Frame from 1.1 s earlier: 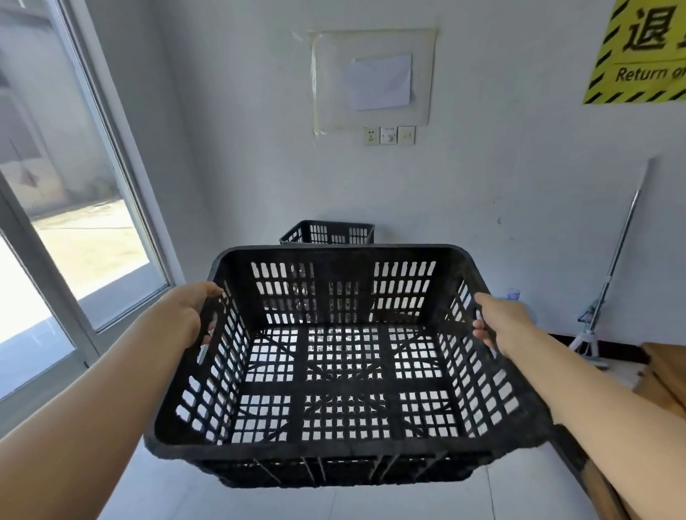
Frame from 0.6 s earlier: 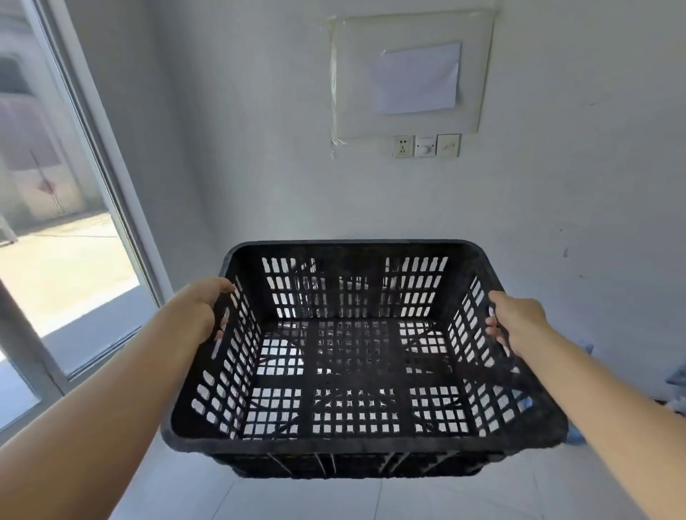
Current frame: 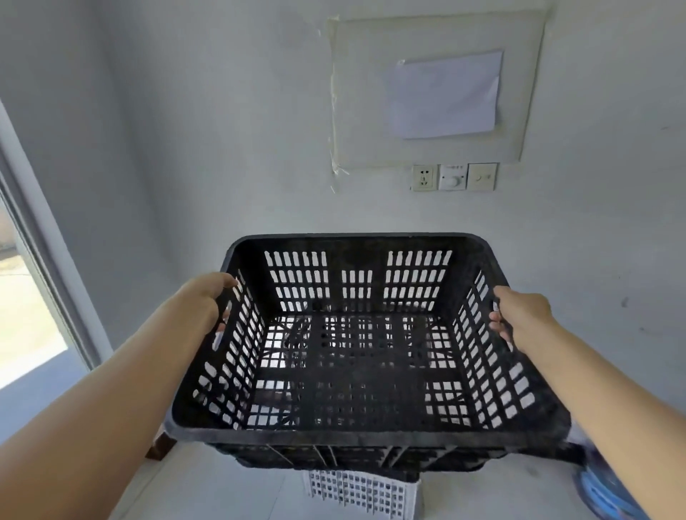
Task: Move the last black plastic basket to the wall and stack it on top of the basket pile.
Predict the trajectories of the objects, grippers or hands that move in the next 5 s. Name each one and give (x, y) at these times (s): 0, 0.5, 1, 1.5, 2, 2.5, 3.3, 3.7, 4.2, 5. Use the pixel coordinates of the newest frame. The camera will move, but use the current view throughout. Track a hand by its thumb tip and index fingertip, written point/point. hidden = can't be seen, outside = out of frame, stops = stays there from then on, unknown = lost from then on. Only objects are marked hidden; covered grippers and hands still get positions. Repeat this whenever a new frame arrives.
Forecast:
black plastic basket: (362, 352) (356, 289) (352, 277) (350, 280) (352, 280) (354, 284) (357, 284) (357, 283) (350, 282) (353, 287)
left hand: (240, 288)/(237, 297) (275, 245)/(273, 250) (289, 238)/(288, 239) (298, 239)/(296, 240) (305, 236)/(302, 238) (303, 243)/(301, 246) (299, 256)/(291, 257) (294, 268)/(283, 269) (292, 277)/(284, 277) (295, 337)/(282, 337)
right hand: (497, 290)/(493, 301) (454, 250)/(455, 261) (434, 248)/(436, 257) (429, 252)/(430, 260) (428, 253)/(428, 262) (431, 263)/(435, 269) (427, 270)/(427, 273) (422, 279)/(431, 287) (414, 302)/(434, 307) (393, 355)/(416, 364)

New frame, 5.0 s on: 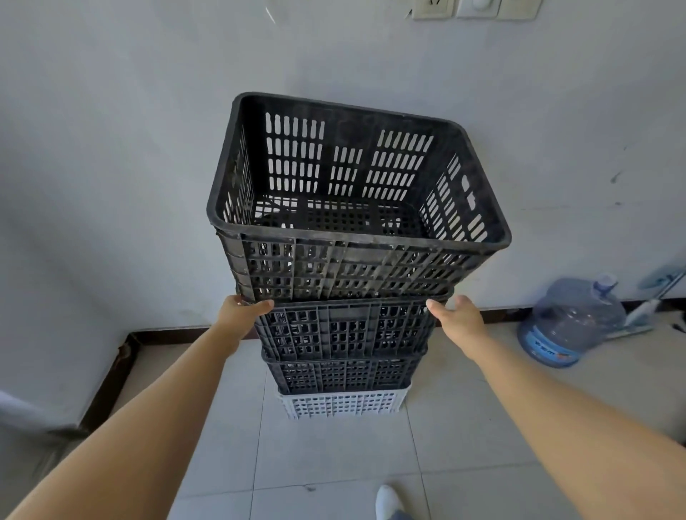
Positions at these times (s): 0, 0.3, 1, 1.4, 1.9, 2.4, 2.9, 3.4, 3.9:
black plastic basket: (352, 204) (352, 202) (342, 202) (338, 200) (345, 202) (340, 200) (347, 206) stops
left hand: (273, 300)/(246, 299) (274, 287)/(236, 284) (270, 300)/(252, 290) (265, 287)/(254, 287) (263, 290)/(254, 289) (265, 279)/(255, 288) (269, 286)/(260, 294) (259, 296)/(248, 296) (257, 307)/(248, 299)
right hand: (429, 299)/(453, 302) (415, 279)/(454, 281) (440, 239)/(456, 248) (441, 226)/(446, 241) (435, 256)/(447, 261) (436, 239)/(439, 256) (432, 267)/(446, 270) (424, 284)/(444, 283) (424, 298)/(441, 290)

